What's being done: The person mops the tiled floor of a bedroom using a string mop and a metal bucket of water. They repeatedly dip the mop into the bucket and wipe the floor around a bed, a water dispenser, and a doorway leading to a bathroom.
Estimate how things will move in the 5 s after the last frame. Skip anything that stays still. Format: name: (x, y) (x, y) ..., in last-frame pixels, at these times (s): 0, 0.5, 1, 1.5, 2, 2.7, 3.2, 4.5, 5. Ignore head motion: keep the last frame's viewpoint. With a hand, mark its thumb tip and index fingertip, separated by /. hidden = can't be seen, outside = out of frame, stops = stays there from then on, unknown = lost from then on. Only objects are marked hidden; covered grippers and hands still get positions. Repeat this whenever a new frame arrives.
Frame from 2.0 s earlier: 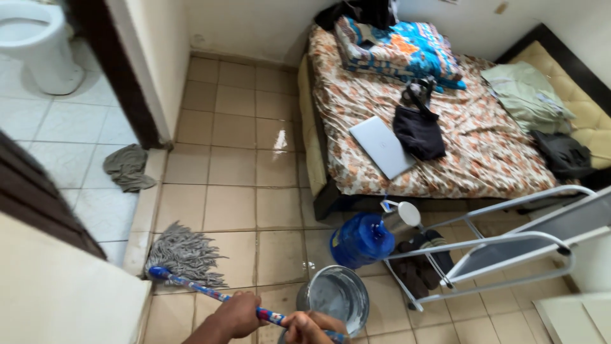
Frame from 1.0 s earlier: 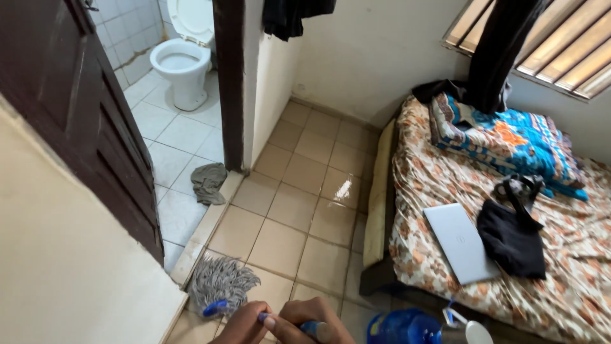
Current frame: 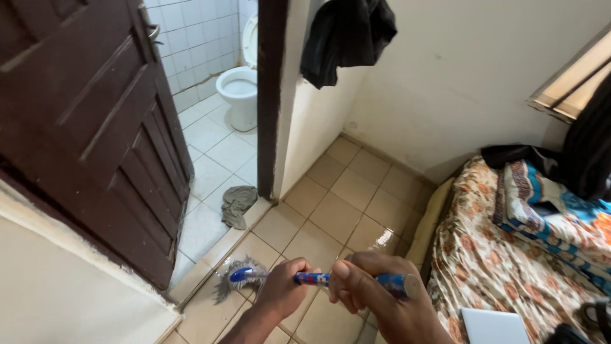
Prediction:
string mop with blue patterned handle: (252, 275) (207, 232) (175, 193) (170, 188) (200, 179) (239, 165) (249, 127) (261, 97) (260, 111)
left hand: (318, 271)/(306, 282) (284, 226)/(276, 239) (243, 205)/(239, 213) (232, 209)/(225, 218) (245, 199)/(246, 207) (270, 185)/(273, 192) (279, 149)/(279, 156) (294, 124)/(289, 129) (295, 139)/(297, 142)
right hand: (334, 262)/(333, 302) (293, 159)/(304, 196) (246, 129)/(249, 155) (217, 135)/(219, 156) (240, 139)/(246, 145) (281, 124)/(290, 138) (279, 87)/(289, 100) (284, 60)/(291, 73) (302, 58)/(310, 73)

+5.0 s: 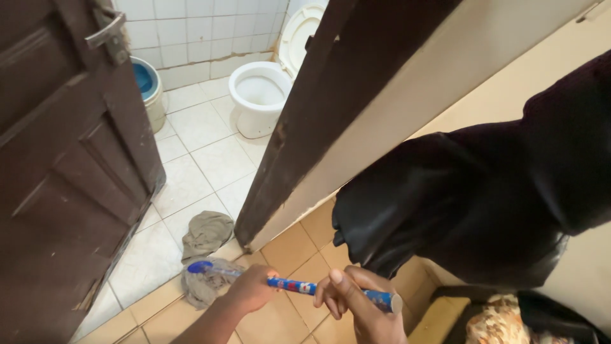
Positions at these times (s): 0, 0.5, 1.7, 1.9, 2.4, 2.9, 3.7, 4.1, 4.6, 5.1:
string mop with blue patterned handle: (221, 270) (151, 342) outside outside outside outside outside outside outside outside
left hand: (277, 287)/(278, 294) (235, 327)/(230, 333) outside outside outside outside outside outside outside outside
right hand: (328, 270)/(333, 313) (278, 321)/outside outside outside outside outside outside outside outside outside

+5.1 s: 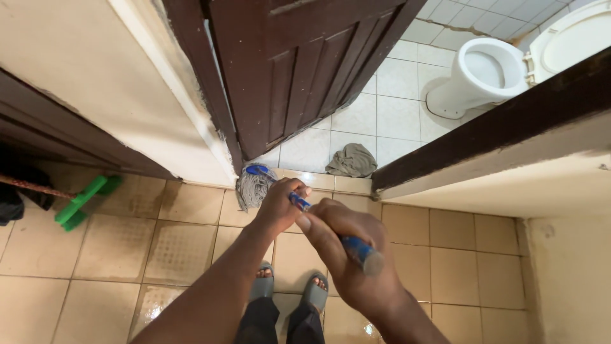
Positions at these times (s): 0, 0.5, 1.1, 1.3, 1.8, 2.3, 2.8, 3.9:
string mop with blue patterned handle: (269, 177) (306, 179) (397, 177) (426, 179) (458, 182) (445, 185) (387, 190) (278, 213)
left hand: (309, 190)/(306, 198) (339, 190)/(336, 201) (409, 199)/(402, 209) (430, 202)/(425, 210) (451, 213)/(447, 223) (450, 225)/(430, 228) (409, 228)/(390, 234) (333, 241)/(316, 250)
right hand: (300, 221)/(327, 253) (367, 222)/(390, 257) (498, 214)/(520, 252) (524, 215)/(551, 253) (527, 230)/(545, 263) (544, 242)/(550, 275) (481, 265)/(485, 300) outside

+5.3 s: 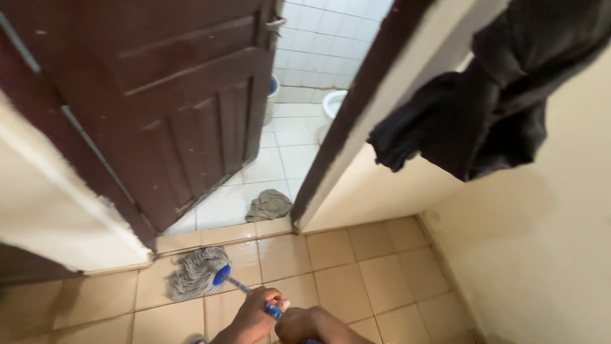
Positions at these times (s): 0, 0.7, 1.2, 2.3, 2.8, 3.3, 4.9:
string mop with blue patterned handle: (239, 285) (396, 288) (482, 299) outside (458, 331) (463, 319) hidden
left hand: (288, 301)/(284, 309) (386, 340)/(384, 310) (396, 305)/(389, 292) (476, 273)/(472, 274) (473, 235)/(471, 241) (497, 241)/(491, 245) (502, 276)/(498, 279)

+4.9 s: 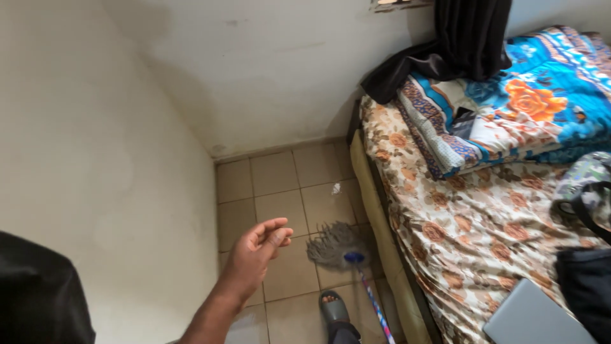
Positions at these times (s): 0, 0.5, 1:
string mop with blue patterned handle: hidden (370, 200) (369, 120)
left hand: (282, 232)/(286, 223) (287, 217)/(289, 210) (318, 168)/(319, 166)

